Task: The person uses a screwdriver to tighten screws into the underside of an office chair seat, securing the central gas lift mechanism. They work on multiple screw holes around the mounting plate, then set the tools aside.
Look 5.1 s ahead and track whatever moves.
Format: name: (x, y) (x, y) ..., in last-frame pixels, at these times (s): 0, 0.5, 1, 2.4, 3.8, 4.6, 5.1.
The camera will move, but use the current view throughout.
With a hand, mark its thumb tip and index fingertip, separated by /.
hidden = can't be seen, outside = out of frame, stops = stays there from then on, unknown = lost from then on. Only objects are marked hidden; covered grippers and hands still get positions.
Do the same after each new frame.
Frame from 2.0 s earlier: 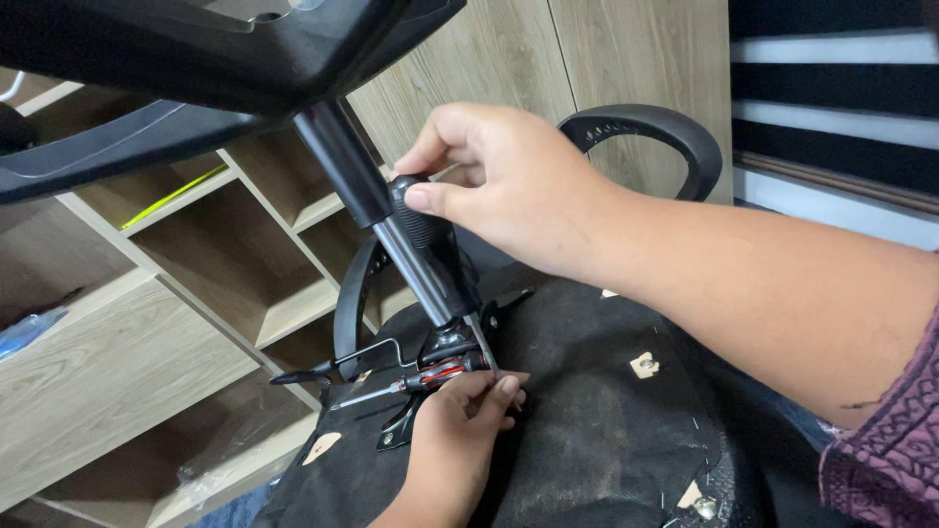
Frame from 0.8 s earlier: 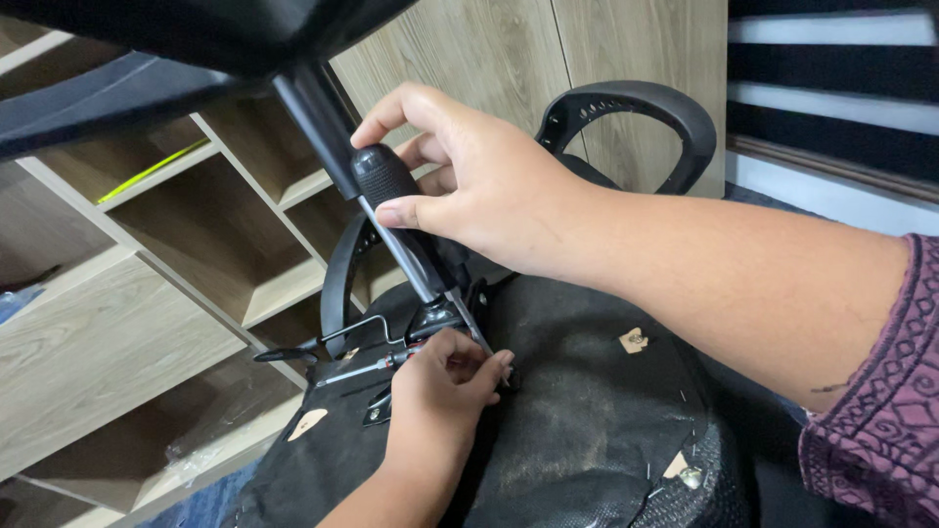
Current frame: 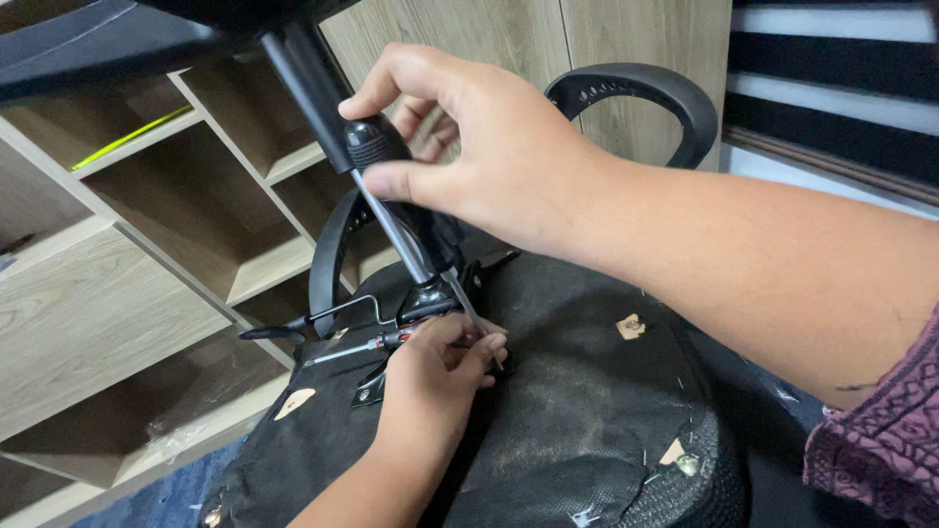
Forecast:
black-handled screwdriver: (421, 230) (439, 224) (429, 230) (406, 217) (419, 225) (398, 231) (407, 224)
small metal screw: (499, 362) (500, 363) (499, 364) hidden (475, 363) (464, 364) (461, 365)
right hand: (381, 188)/(367, 129) (377, 112)/(360, 95) (363, 140)/(353, 119) (374, 165)/(352, 104) (391, 161)/(367, 108) (352, 141)/(347, 119) (364, 143)/(353, 106)

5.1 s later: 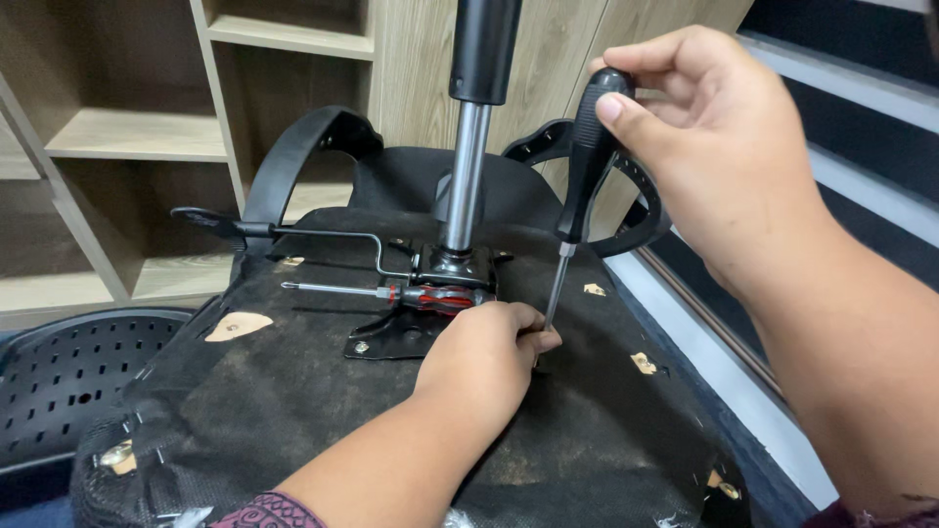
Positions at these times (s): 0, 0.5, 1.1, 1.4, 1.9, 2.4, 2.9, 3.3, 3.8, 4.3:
black-handled screwdriver: (577, 202) (578, 205) (568, 205) (565, 207) (579, 209) (580, 212) (584, 214) (573, 208) (569, 210) (568, 233)
left hand: (551, 339)/(543, 339) (547, 335)/(540, 332) (544, 342)/(543, 335) (545, 344)/(547, 337) (554, 341)/(543, 338) (543, 344)/(544, 332) (547, 344)/(532, 335) (604, 279)/(545, 241) (586, 215)/(557, 146) (587, 238)/(567, 182)
right hand: (604, 105)/(609, 62) (593, 127)/(610, 63) (595, 110)/(593, 61) (579, 87)/(573, 69) (621, 86)/(598, 69) (628, 71)/(625, 85) (589, 93)/(612, 85) (610, 91)/(594, 72) (593, 88)/(572, 64) (571, 118)/(552, 103)

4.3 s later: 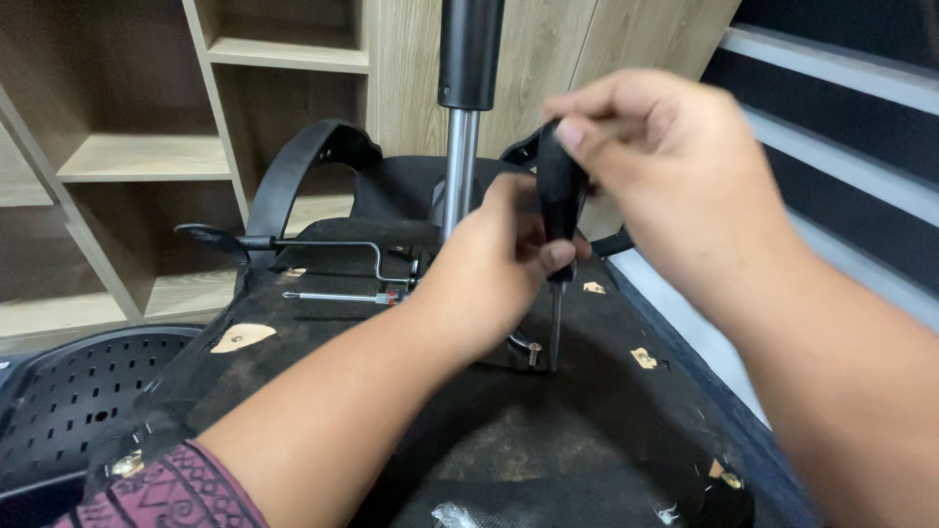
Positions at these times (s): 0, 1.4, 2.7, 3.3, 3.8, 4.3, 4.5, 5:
black-handled screwdriver: (559, 235) (442, 202) (459, 211) (460, 213) (456, 214) (514, 224) (508, 218) (500, 217)
left hand: (579, 239)/(558, 184) (452, 200)/(440, 189) (470, 207)/(454, 197) (472, 213)/(456, 206) (468, 214)/(453, 207) (530, 241)/(503, 210) (524, 232)/(498, 208) (525, 230)/(481, 209)
right hand: (555, 123)/(536, 109) (505, 367)/(538, 365) (522, 362)/(514, 350) (519, 370)/(537, 360) stops

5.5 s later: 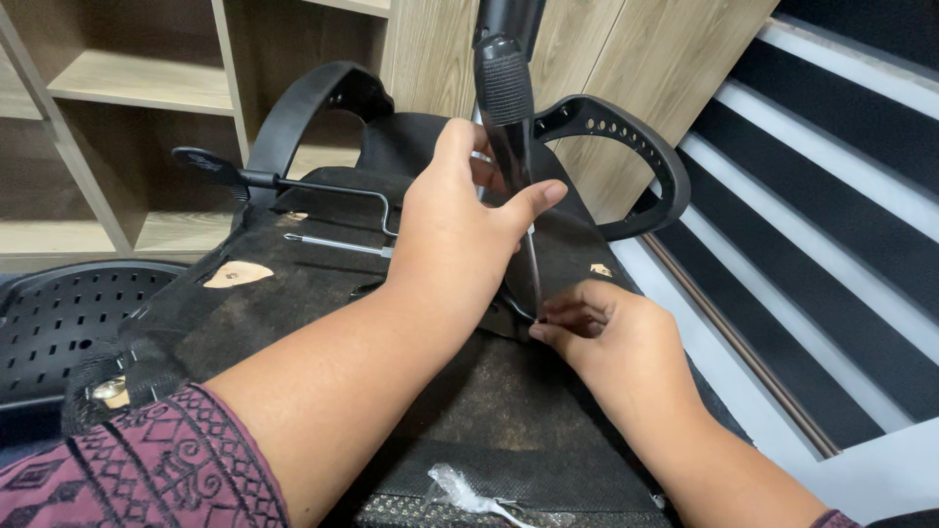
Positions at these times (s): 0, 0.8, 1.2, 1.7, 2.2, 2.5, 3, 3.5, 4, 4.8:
black-handled screwdriver: (518, 179) (535, 173) (523, 172) (494, 182) (450, 200) (457, 190) (467, 194) (572, 187) (608, 190) (609, 182)
left hand: (562, 192)/(497, 162) (544, 183)/(509, 146) (545, 182)/(503, 160) (513, 177)/(463, 152) (458, 195)/(417, 172) (464, 175)/(424, 165) (479, 183)/(436, 166) (586, 203)/(559, 151) (618, 211)/(588, 168) (611, 215)/(586, 192)
right hand: (540, 335)/(544, 312) (531, 328)/(546, 329) (535, 331)/(540, 327) (535, 331)/(535, 318) (533, 331)/(527, 318) (533, 329)/(539, 321) (534, 330)/(539, 321) (532, 333)/(542, 335) (540, 327)/(543, 327) (661, 86)/(665, 16)

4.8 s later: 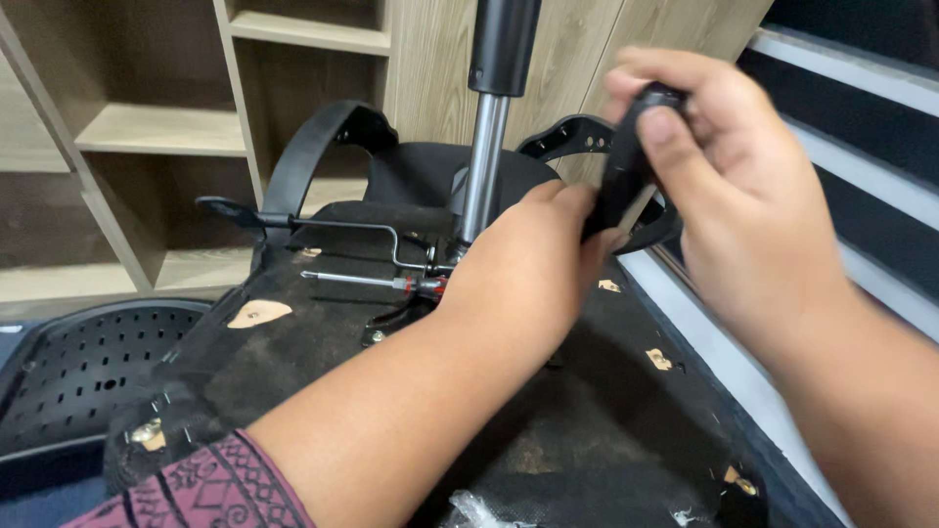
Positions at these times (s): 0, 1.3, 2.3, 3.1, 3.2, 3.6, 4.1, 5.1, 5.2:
black-handled screwdriver: (606, 210) (601, 227) (600, 213) (597, 211) (597, 212) (591, 224) (612, 213) (598, 210) (599, 210)
left hand: (611, 240)/(586, 218) (570, 345)/(560, 331) (561, 330)/(551, 316) (565, 343)/(548, 333) (568, 345)/(551, 330) (575, 353)/(562, 344) (574, 337)/(558, 324) (568, 352)/(553, 334) (569, 349)/(554, 331)
right hand: (643, 125)/(644, 59) (589, 125)/(632, 115) (622, 151)/(647, 73) (631, 119)/(627, 63) (642, 101)/(626, 69) (620, 123)/(616, 103) (635, 136)/(662, 66) (623, 140)/(633, 63) (623, 135)/(633, 61)

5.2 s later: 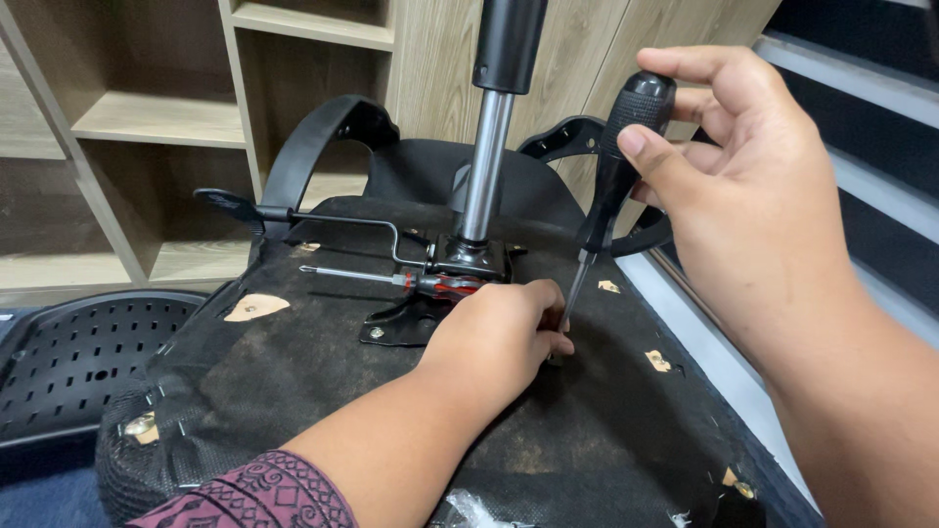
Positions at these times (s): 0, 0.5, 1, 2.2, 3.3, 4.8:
left hand: (566, 349)/(551, 330) (562, 345)/(550, 335) (566, 345)/(549, 339) (560, 349)/(557, 338) (604, 307)/(560, 291) (557, 357)/(551, 343)
right hand: (630, 133)/(642, 58) (574, 151)/(618, 84) (620, 114)/(646, 86) (636, 106)/(650, 87) (651, 92)/(649, 89) (626, 97)/(646, 79)

